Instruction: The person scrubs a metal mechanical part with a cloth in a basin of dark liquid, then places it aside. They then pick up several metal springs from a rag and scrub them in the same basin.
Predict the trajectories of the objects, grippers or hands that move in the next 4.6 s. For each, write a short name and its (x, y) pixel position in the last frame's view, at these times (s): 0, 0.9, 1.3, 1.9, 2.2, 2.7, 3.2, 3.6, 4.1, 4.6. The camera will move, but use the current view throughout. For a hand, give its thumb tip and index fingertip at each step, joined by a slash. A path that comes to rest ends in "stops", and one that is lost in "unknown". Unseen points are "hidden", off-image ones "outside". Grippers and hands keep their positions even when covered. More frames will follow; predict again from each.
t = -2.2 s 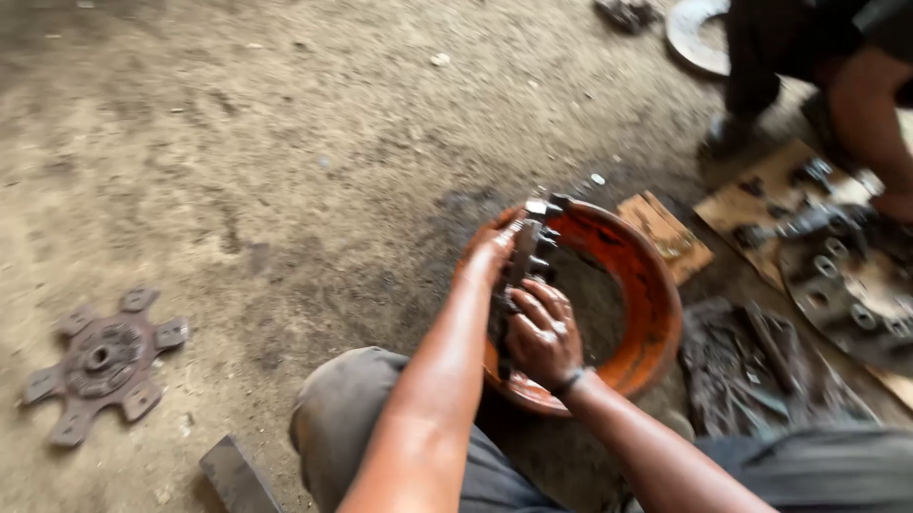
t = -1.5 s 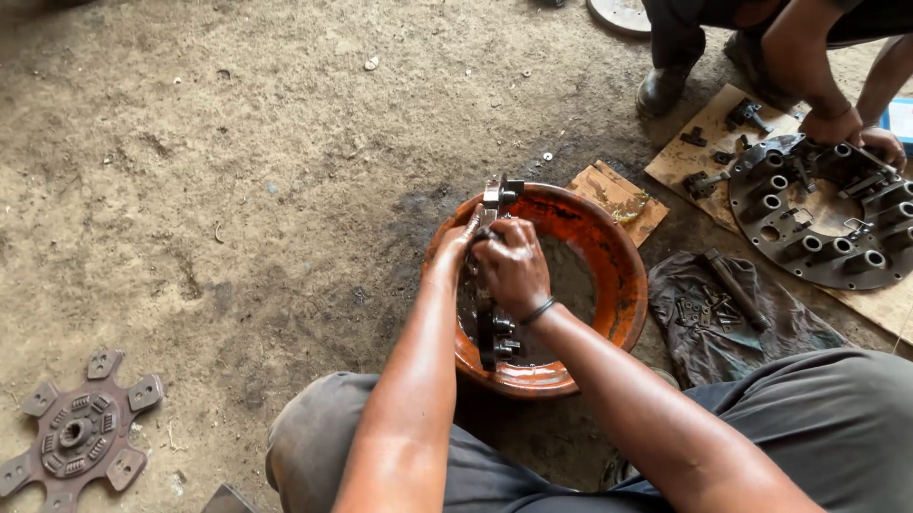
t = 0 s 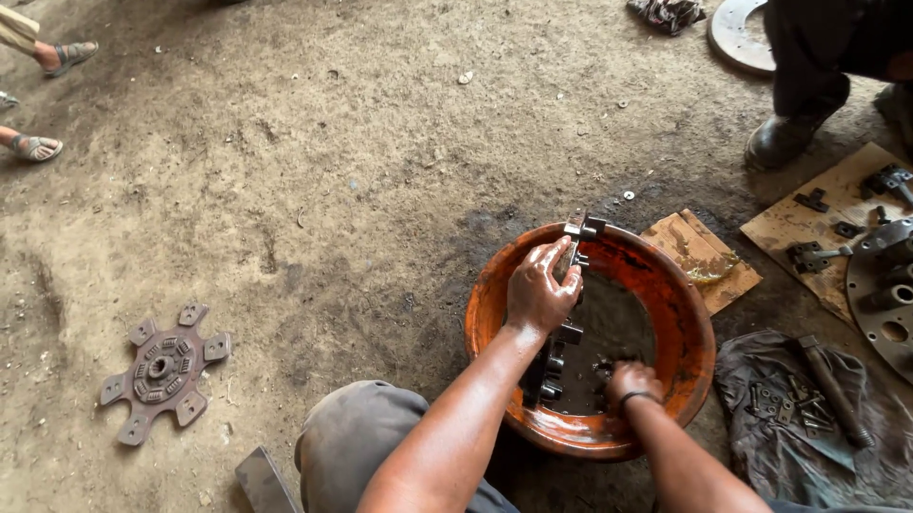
round metal clutch pressure plate with studs: (559, 313) (564, 329) (562, 337) (558, 321) (554, 329) (566, 335) (574, 335) (585, 332) (563, 366) (536, 350)
small dark wet scrubbing cloth: (606, 372) (600, 357) (584, 390) (587, 287) (563, 317) (556, 339) (580, 310) (599, 318) (563, 287) (525, 328)
left hand: (573, 268)/(564, 238) (580, 272)/(568, 243) (577, 269)/(568, 241) (560, 250)/(570, 257) (560, 252)/(575, 252) (566, 252)/(579, 262) (561, 294)/(579, 323) (575, 298)/(585, 312) (545, 278)/(580, 292) (526, 259)/(545, 264)
right hand: (614, 375)/(619, 370) (603, 386)/(599, 367) (584, 390)/(577, 384) (603, 292)/(597, 265) (558, 341)/(570, 320) (558, 352)/(566, 346) (572, 323)/(589, 310) (592, 326)/(605, 310) (572, 297)/(568, 279) (535, 343)/(529, 324)

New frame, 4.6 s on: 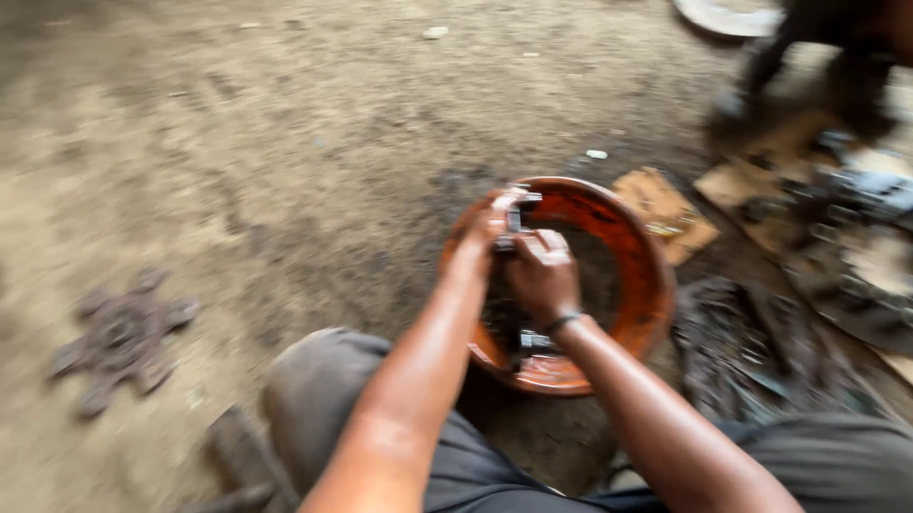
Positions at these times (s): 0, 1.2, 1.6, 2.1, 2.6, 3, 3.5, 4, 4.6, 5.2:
round metal clutch pressure plate with studs: (514, 278) (538, 275) (535, 276) (527, 279) (523, 276) (522, 270) (507, 255) stops
small dark wet scrubbing cloth: (508, 245) (563, 227) (558, 237) (545, 238) (539, 239) (534, 245) (531, 233) (517, 229) (517, 233) (515, 255)
left hand: (504, 191)/(521, 197) (553, 195)/(547, 196) (547, 193)/(542, 195) (538, 194)/(538, 191) (529, 190)/(530, 188) (523, 185)/(510, 182) (506, 173)/(513, 181) (508, 171)/(517, 179) (506, 171)/(513, 181) (508, 172)/(508, 174)
right hand: (517, 258)/(511, 241) (565, 217)/(559, 222) (561, 221)/(553, 219) (544, 222)/(540, 232) (539, 227)/(538, 223) (541, 237)/(535, 242) (523, 248)/(526, 247) (517, 244)/(519, 244) (516, 248)/(518, 247) (524, 245)/(520, 247)

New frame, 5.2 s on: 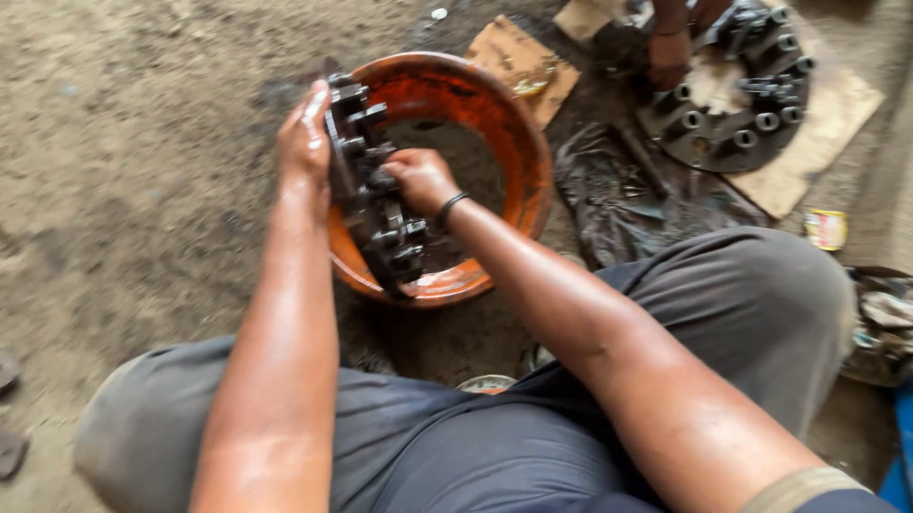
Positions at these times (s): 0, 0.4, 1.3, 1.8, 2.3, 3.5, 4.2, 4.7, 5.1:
round metal clutch pressure plate with studs: (365, 185) (368, 179) (371, 173) (365, 172) (360, 169) (385, 207) (374, 205) (372, 211) (384, 209)
small dark wet scrubbing cloth: (382, 178) (464, 217) (469, 216) (383, 140) (399, 181) (428, 226) (453, 248) (455, 245) (396, 160)
left hand: (317, 83)/(326, 84) (322, 87)/(321, 91) (329, 91)/(332, 98) (326, 84)/(337, 88) (322, 81)/(333, 86) (340, 106)/(348, 103) (327, 108)/(331, 110) (324, 105)/(321, 108) (337, 105)/(339, 108)
right hand: (387, 164)/(386, 167) (471, 215)/(470, 212) (468, 247)/(465, 239) (384, 153)/(378, 136) (403, 214)/(403, 203) (419, 212)/(412, 219) (463, 245)/(465, 239) (445, 222)/(440, 231) (403, 133)/(401, 140)

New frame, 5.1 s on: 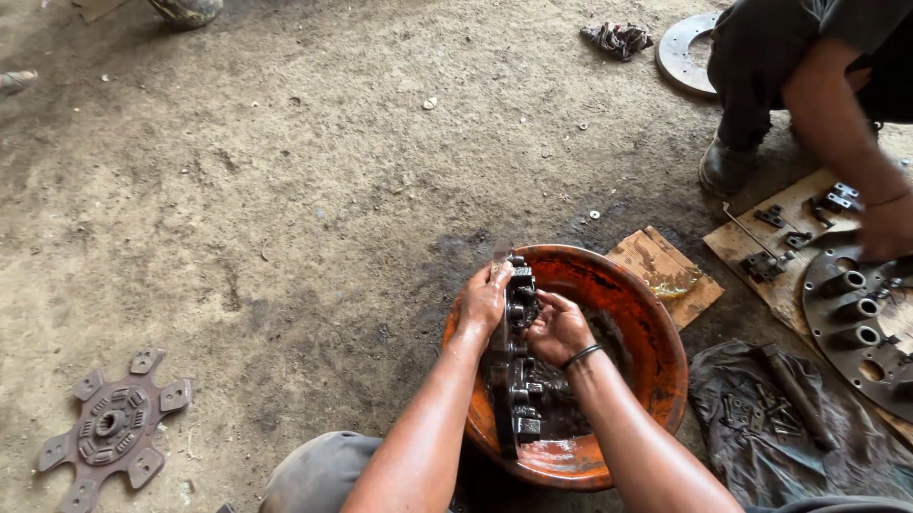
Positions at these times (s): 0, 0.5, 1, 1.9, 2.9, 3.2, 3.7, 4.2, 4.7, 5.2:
round metal clutch pressure plate with studs: (512, 353) (506, 358) (500, 341) (498, 342) (502, 331) (506, 333) (514, 329) (519, 335) (510, 337) (514, 340)
small dark wet scrubbing cloth: (529, 313) (511, 374) (511, 303) (517, 358) (569, 387) (529, 396) (521, 381) (523, 385) (538, 387) (516, 401)
right hand: (541, 294)/(539, 299) (514, 374)/(508, 370) (507, 311)/(512, 296) (523, 359)/(517, 362) (550, 404)/(549, 398) (530, 384)/(529, 382) (522, 393)/(522, 373) (527, 386)/(535, 393) (540, 396)/(545, 385) (518, 400)/(525, 408)

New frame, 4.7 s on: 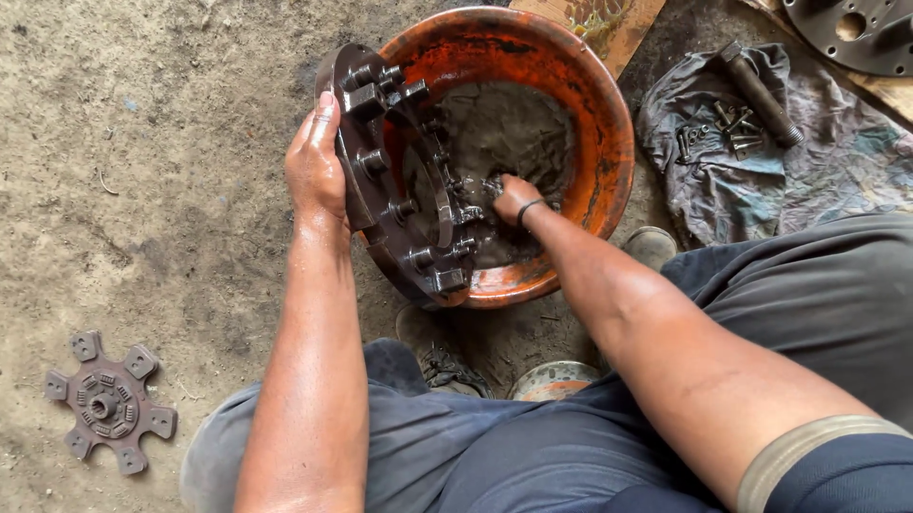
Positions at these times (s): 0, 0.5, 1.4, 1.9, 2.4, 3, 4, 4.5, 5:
round metal clutch pressure plate with studs: (399, 178) (408, 178) (387, 171) (370, 160) (396, 178) (402, 170) (397, 177) (405, 189) (398, 198)
small dark wet scrubbing cloth: (492, 191) (475, 216) (456, 231) (416, 157) (372, 100) (436, 168) (445, 180) (500, 190) (505, 214)
left hand: (325, 97)/(345, 93) (328, 100)/(343, 99) (319, 95)/(344, 90) (305, 79)/(326, 72) (403, 66)/(412, 55) (340, 87)/(361, 81) (339, 94)/(365, 90) (353, 113)/(363, 134) (369, 133)/(361, 139)
right hand: (497, 200)/(500, 185) (476, 215)/(487, 218) (444, 229)/(443, 231) (407, 183)/(406, 169) (364, 115)/(379, 106) (427, 173)/(447, 170) (436, 207)/(453, 199) (505, 194)/(513, 184) (512, 214)/(513, 205)

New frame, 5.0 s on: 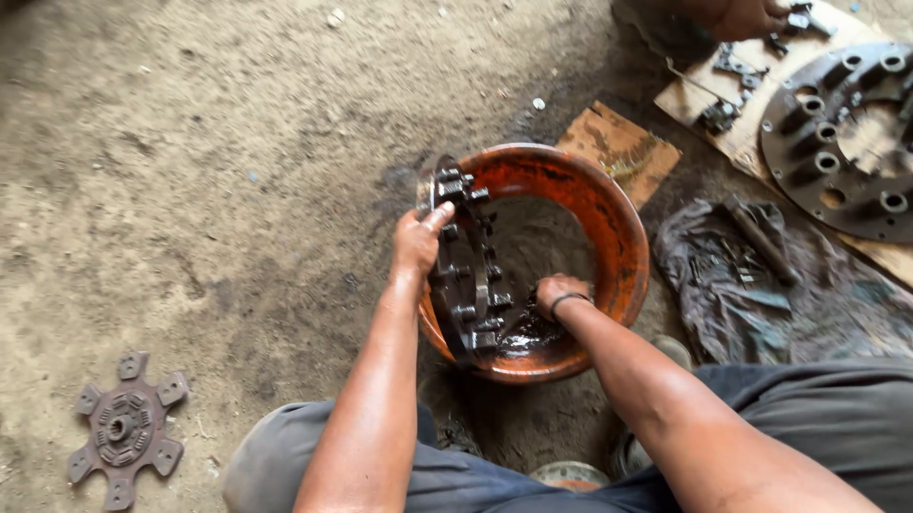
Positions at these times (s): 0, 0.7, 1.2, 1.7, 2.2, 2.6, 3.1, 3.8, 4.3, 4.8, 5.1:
small dark wet scrubbing cloth: (538, 302) (540, 273) (511, 234) (492, 220) (512, 282) (504, 262) (491, 298) (489, 293) (542, 303) (545, 269) (535, 297)
left hand: (451, 207)/(440, 212) (437, 200)/(437, 208) (469, 194)/(469, 208) (465, 192)/(466, 208) (459, 192)/(456, 205) (450, 207)/(446, 211) (447, 207)/(445, 223) (447, 209)/(447, 223) (447, 208)/(445, 221) (445, 202)/(445, 219) (448, 200)/(448, 219)
right hand: (544, 303)/(545, 296) (543, 294)/(538, 282) (516, 218)/(506, 224) (484, 196)/(469, 205) (511, 282)/(503, 278) (501, 263)/(498, 254) (482, 298)/(483, 300) (491, 299)/(488, 291) (554, 309)/(552, 301) (539, 289)/(533, 275) (548, 305)/(544, 295)

